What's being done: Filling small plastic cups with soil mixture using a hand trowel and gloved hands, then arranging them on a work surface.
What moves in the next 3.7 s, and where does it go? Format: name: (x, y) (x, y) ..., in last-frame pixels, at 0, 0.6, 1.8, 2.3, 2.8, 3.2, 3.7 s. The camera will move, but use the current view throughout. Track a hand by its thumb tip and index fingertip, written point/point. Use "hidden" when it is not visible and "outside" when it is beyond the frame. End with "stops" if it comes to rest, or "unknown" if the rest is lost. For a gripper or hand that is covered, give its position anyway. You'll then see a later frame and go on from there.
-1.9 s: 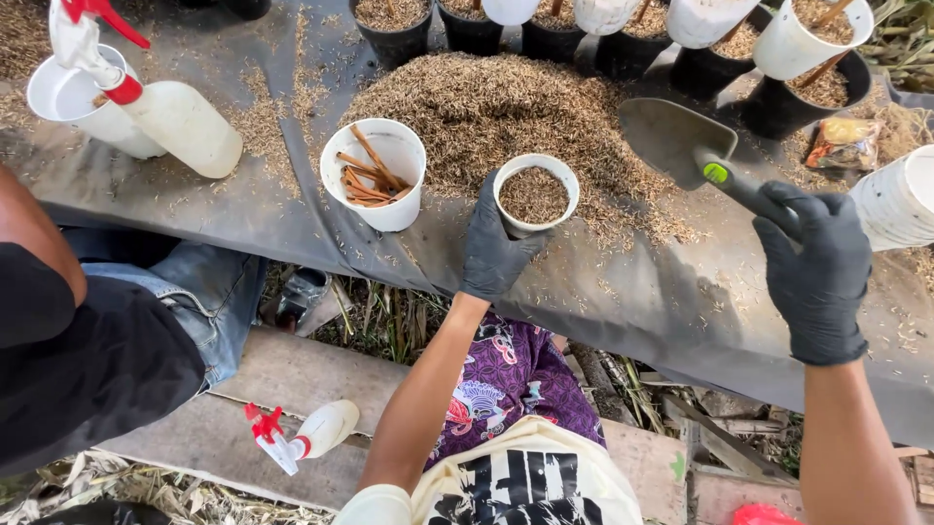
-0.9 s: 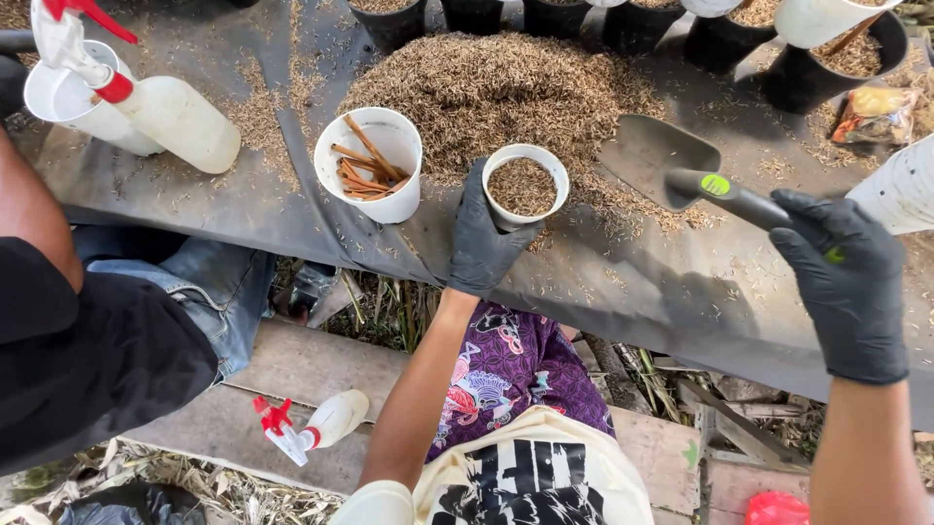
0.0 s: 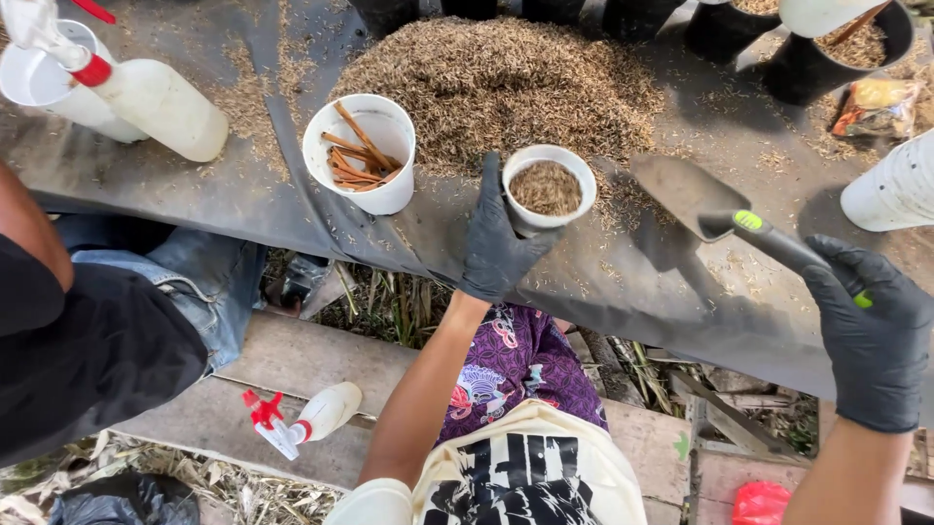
hand trowel with grey and green handle: (741, 220) (662, 201) (733, 203) (731, 198) stops
small white plastic cup of soil mix: (549, 190) (507, 191) (578, 198) (588, 198) stops
left hand: (561, 229)/(488, 157) (531, 224)/(453, 164) (585, 240)/(530, 156) (579, 222)/(583, 196) (590, 218)/(577, 216) (579, 180)/(572, 166) (406, 294)/(403, 286)
right hand: (811, 265)/(822, 244) (719, 239)/(730, 215) (779, 255)/(790, 242) (764, 246)/(778, 234) (780, 245)/(791, 236) (784, 250)/(797, 240) (783, 254)/(799, 241)

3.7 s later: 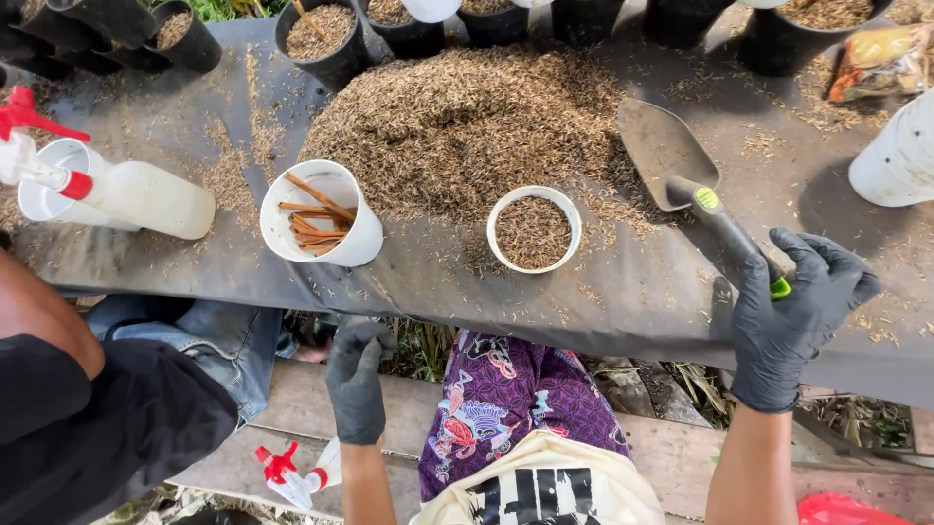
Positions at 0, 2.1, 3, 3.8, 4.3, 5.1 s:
left hand: (376, 343)/(371, 336) (527, 259)/(537, 232) (505, 321)/(510, 237) (482, 230)/(500, 197) (557, 284)/(548, 230) (528, 265)/(526, 233)

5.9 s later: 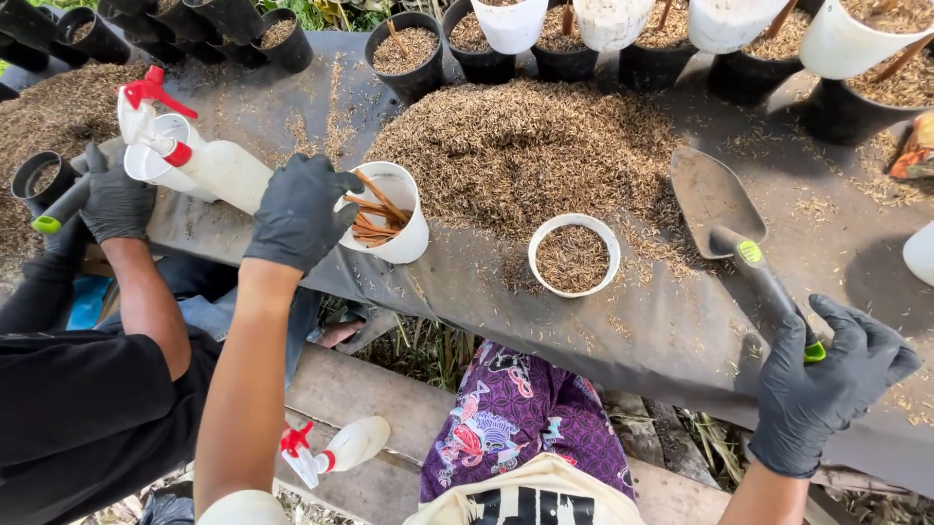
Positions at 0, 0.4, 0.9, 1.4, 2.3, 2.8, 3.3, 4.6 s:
cinnamon stick: hidden hidden hidden hidden hidden (355, 167) (562, 241) (594, 227)
left hand: (359, 206)/(358, 186) (376, 206)/(382, 195) (361, 215)/(359, 218) (371, 207)/(374, 202) (373, 205)/(366, 191) (339, 150)/(328, 152) (569, 222)/(563, 204) (586, 245)/(574, 184)
right hand: (796, 303)/(820, 303) (801, 309)/(819, 304) (802, 310)/(819, 305) (805, 311)/(825, 307) (796, 308)/(815, 304) (800, 308)/(814, 305) (800, 310)/(817, 308) (581, 232)/(585, 232)

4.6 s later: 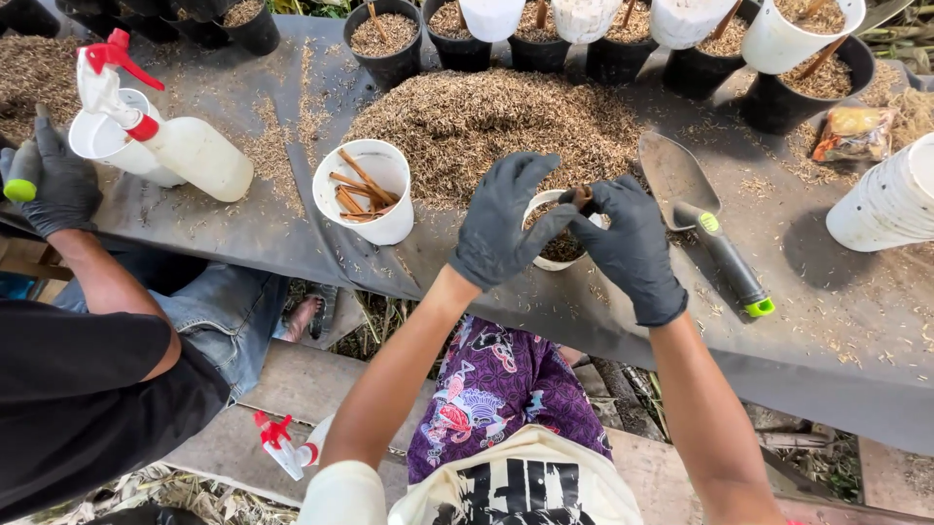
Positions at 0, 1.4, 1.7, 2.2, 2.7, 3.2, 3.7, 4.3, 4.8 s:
cinnamon stick: (579, 200) (581, 213) (573, 224) (566, 221) (564, 223) (570, 228) (565, 225) stops
left hand: (573, 216)/(561, 160) (573, 273)/(539, 191) (571, 271)/(538, 191) (574, 271)/(539, 192) (575, 272)/(538, 191) (576, 272)/(538, 191) (576, 271)/(538, 191) (573, 273)/(538, 195) (557, 292)/(548, 255)
right hand: (567, 205)/(570, 205) (557, 222)/(566, 218) (554, 227)/(565, 221) (549, 232)/(562, 222) (549, 229)/(555, 217) (553, 230)/(562, 222) (555, 231)/(561, 221) (559, 233)/(557, 200) (559, 290)/(573, 260)

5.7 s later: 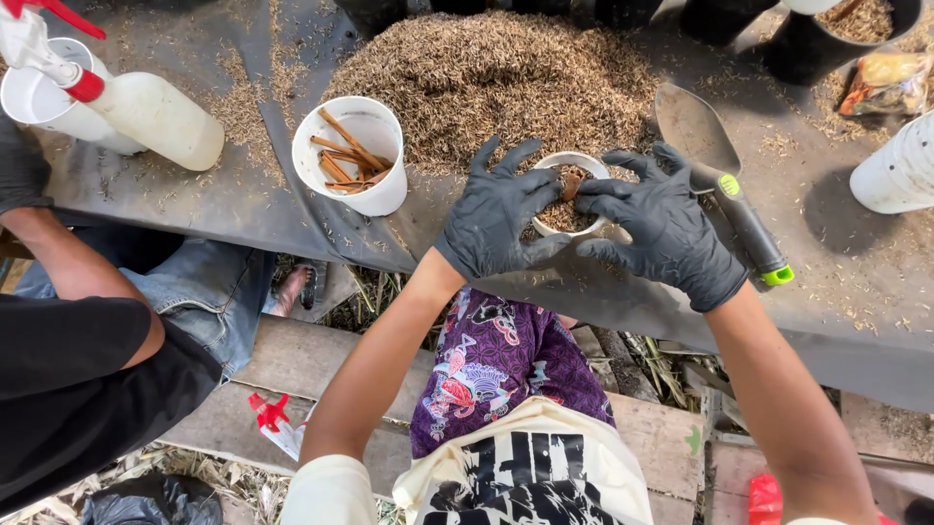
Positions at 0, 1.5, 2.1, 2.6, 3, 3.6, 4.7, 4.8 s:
left hand: (563, 247)/(558, 200) (555, 225)/(562, 199) (541, 248)/(544, 214) (554, 256)/(559, 214) (552, 259)/(556, 212) (547, 228)/(556, 200) (505, 190)/(530, 154) (551, 249)/(554, 189)

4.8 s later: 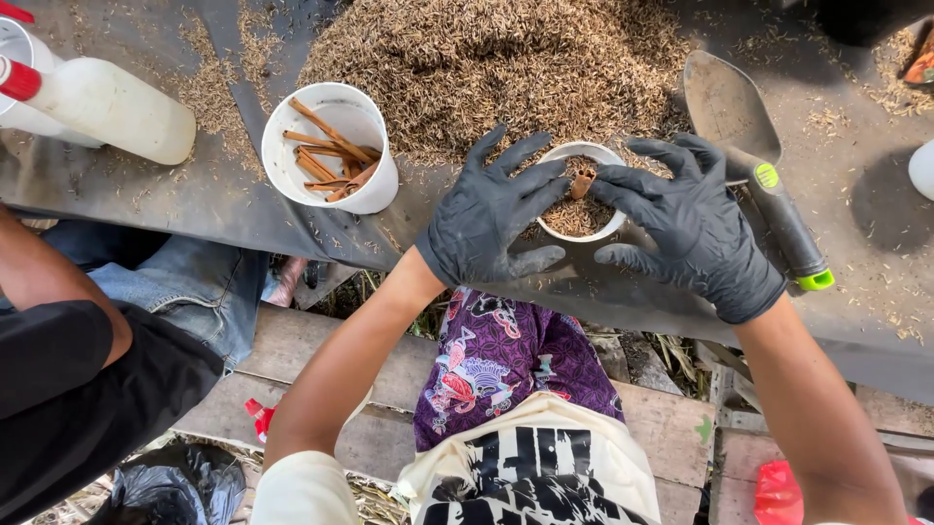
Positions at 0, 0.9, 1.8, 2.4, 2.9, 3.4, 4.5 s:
left hand: (559, 245)/(562, 177) (557, 257)/(560, 210) (567, 258)/(570, 209) (576, 259)/(581, 208) (575, 223)/(576, 195) (556, 219)/(569, 195) (555, 239)/(559, 199)
right hand: (597, 256)/(600, 186) (581, 261)/(598, 221) (583, 256)/(594, 204) (578, 265)/(584, 203) (584, 259)/(581, 201) (591, 251)/(582, 190) (599, 260)/(601, 192)

